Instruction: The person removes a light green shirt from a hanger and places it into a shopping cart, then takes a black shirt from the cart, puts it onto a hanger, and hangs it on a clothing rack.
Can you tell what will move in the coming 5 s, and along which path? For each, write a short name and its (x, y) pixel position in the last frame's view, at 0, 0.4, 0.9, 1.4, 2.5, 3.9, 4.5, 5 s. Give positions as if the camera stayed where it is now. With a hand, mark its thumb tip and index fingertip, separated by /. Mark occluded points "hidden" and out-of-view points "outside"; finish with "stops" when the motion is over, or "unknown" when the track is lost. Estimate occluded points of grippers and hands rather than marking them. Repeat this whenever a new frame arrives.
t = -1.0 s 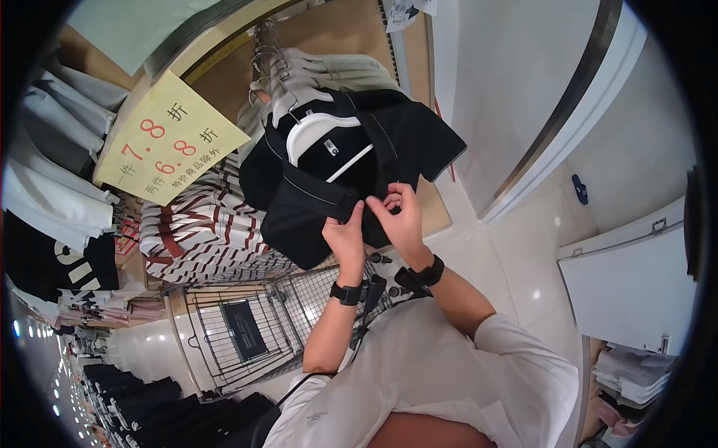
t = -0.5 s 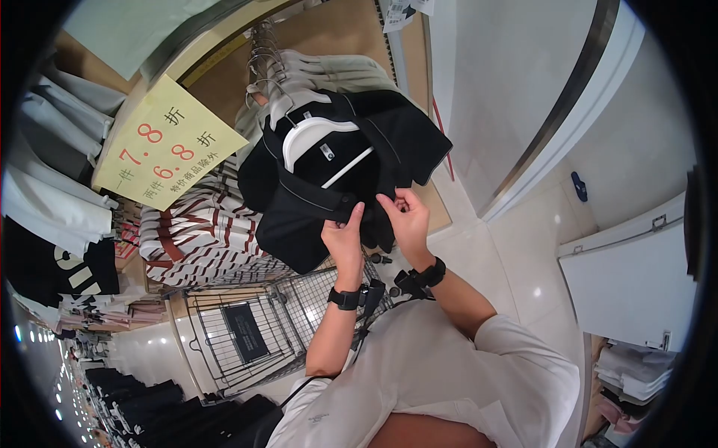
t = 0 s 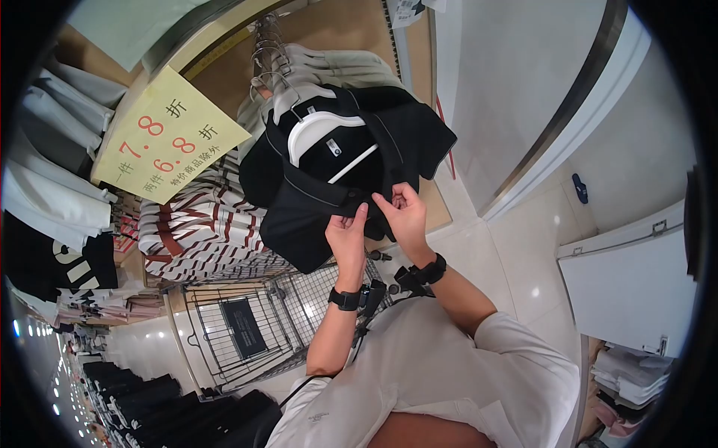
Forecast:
left hand: (363, 205)/(358, 199) (361, 205)/(358, 202) (363, 207)/(362, 205) (366, 210)/(362, 208) stops
right hand: (376, 195)/(389, 195) (373, 200)/(381, 195) (375, 201)/(380, 195) (373, 204)/(380, 196) (374, 212)/(383, 199) (379, 208)/(385, 200) (375, 203)/(379, 197) (379, 201)/(384, 194)

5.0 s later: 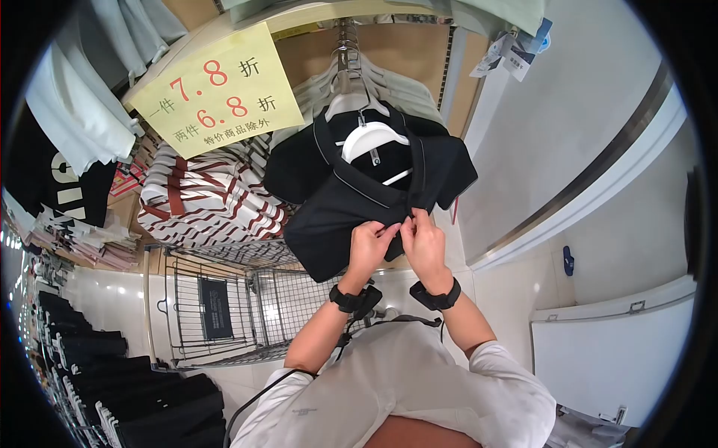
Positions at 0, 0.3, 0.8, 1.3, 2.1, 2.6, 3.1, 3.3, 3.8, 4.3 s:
black polo shirt: (375, 206) (376, 207) (373, 204) (367, 197) (371, 202) (369, 191) stops
left hand: (397, 226)/(391, 226) (397, 227)/(389, 226) (394, 228)/(387, 226) (391, 222)/(384, 224) (385, 231)/(380, 227) (317, 296)/(313, 293) (297, 353)/(295, 353) (286, 352)/(287, 349) (270, 350)/(269, 350) (272, 350)/(272, 351)
right hand: (406, 221)/(412, 216) (408, 218)/(412, 218) (406, 215)/(410, 211) (400, 217)/(399, 208) (395, 227)/(399, 220) (384, 312)/(389, 304) (353, 334)/(361, 332) (357, 346)/(365, 345) (373, 391)/(375, 392) (363, 393)/(364, 396)

